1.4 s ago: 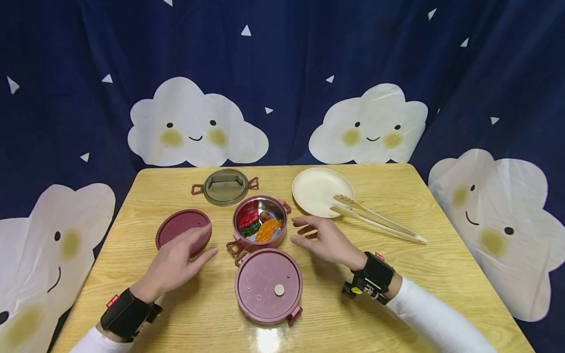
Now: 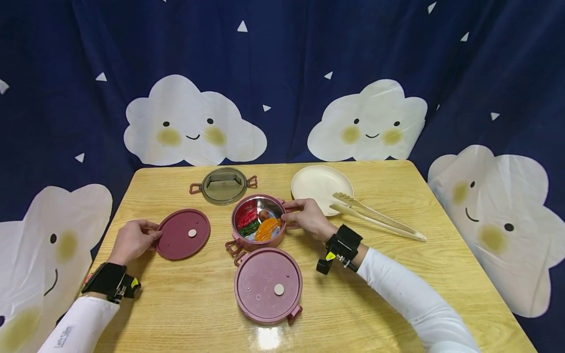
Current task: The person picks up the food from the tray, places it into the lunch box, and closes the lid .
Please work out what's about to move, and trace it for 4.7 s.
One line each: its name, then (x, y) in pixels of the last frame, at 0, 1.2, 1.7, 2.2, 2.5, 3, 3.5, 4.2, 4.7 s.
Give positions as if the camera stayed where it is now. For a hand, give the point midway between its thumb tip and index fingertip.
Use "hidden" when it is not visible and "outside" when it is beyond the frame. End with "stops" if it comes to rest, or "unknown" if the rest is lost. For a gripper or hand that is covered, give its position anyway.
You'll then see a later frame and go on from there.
maroon inner lid with white valve: (183, 234) (194, 216) (219, 209) (241, 213) (248, 216) (258, 217) stops
left hand: (163, 232) (174, 209) (200, 201) (222, 203) (229, 205) (239, 205) (244, 205) (246, 223) (247, 226)
right hand: (283, 213) (285, 214) (284, 213) (285, 213) (285, 213) (287, 213) (286, 207) (271, 216) (273, 213)

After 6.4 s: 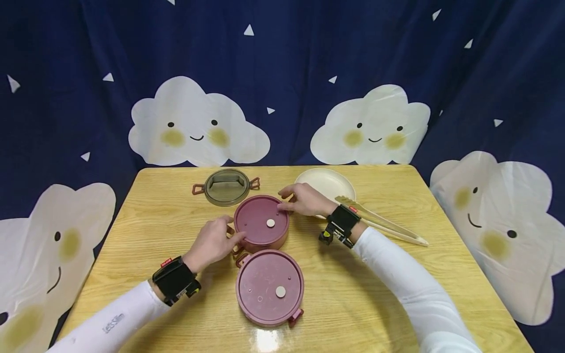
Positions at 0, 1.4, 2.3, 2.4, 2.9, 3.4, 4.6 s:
left hand: (243, 228) (240, 217) (239, 208) (239, 208) (240, 209) (237, 206) (257, 260)
right hand: (280, 202) (284, 206) (285, 210) (285, 210) (286, 209) (290, 207) (297, 273)

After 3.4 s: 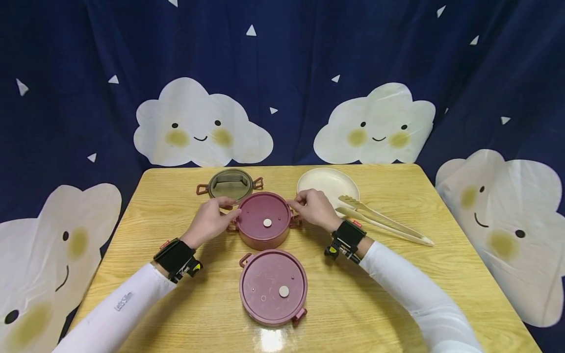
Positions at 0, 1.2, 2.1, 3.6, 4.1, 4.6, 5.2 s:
pink lidded lunch box tier: (274, 286) (273, 286) (276, 283) (278, 282) (278, 282) (277, 279) (273, 266)
left hand: (241, 206) (261, 260) (254, 269) (254, 276) (255, 276) (252, 273) (245, 259)
right hand: (293, 206) (300, 272) (295, 257) (307, 271) (308, 275) (307, 272) (304, 254)

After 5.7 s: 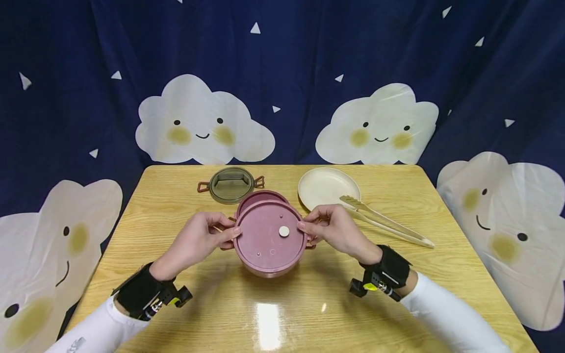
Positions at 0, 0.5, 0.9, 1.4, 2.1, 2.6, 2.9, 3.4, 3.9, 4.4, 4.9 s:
pink lidded lunch box tier: (270, 238) (263, 212) (262, 204) stops
left hand: (242, 232) (238, 205) (238, 197) (240, 198) (242, 199) (239, 195) (228, 193) (229, 208) (231, 214) (236, 215) (238, 216)
right hand: (302, 227) (293, 200) (289, 192) (289, 192) (290, 192) (292, 190) (301, 188) (299, 201) (301, 206) (299, 210) (295, 211)

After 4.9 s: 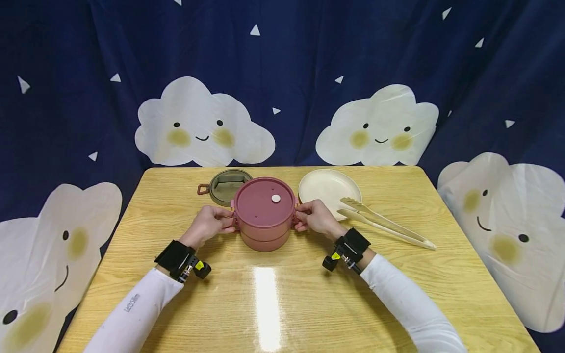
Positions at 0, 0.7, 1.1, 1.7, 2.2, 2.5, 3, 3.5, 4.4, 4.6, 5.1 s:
left hand: (238, 218) (233, 207) (232, 202) (239, 208) (240, 210) (241, 210) (242, 208) (238, 208) (233, 212) (233, 211) (238, 209)
right hand: (296, 213) (301, 201) (298, 197) (294, 204) (293, 205) (293, 206) (292, 205) (295, 203) (303, 208) (303, 207) (297, 204)

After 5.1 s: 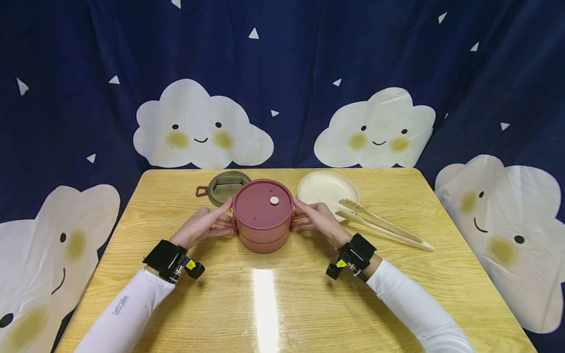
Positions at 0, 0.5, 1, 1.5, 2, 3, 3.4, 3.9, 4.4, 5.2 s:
smoky transparent lid with latches: (228, 186) (228, 186) (228, 186) (228, 186) (230, 185) (231, 185) (221, 177) (209, 164) (221, 167) (253, 188)
left hand: (237, 211) (235, 208) (225, 193) (219, 186) (231, 183) (237, 180) (226, 170) (213, 158) (226, 159) (261, 180)

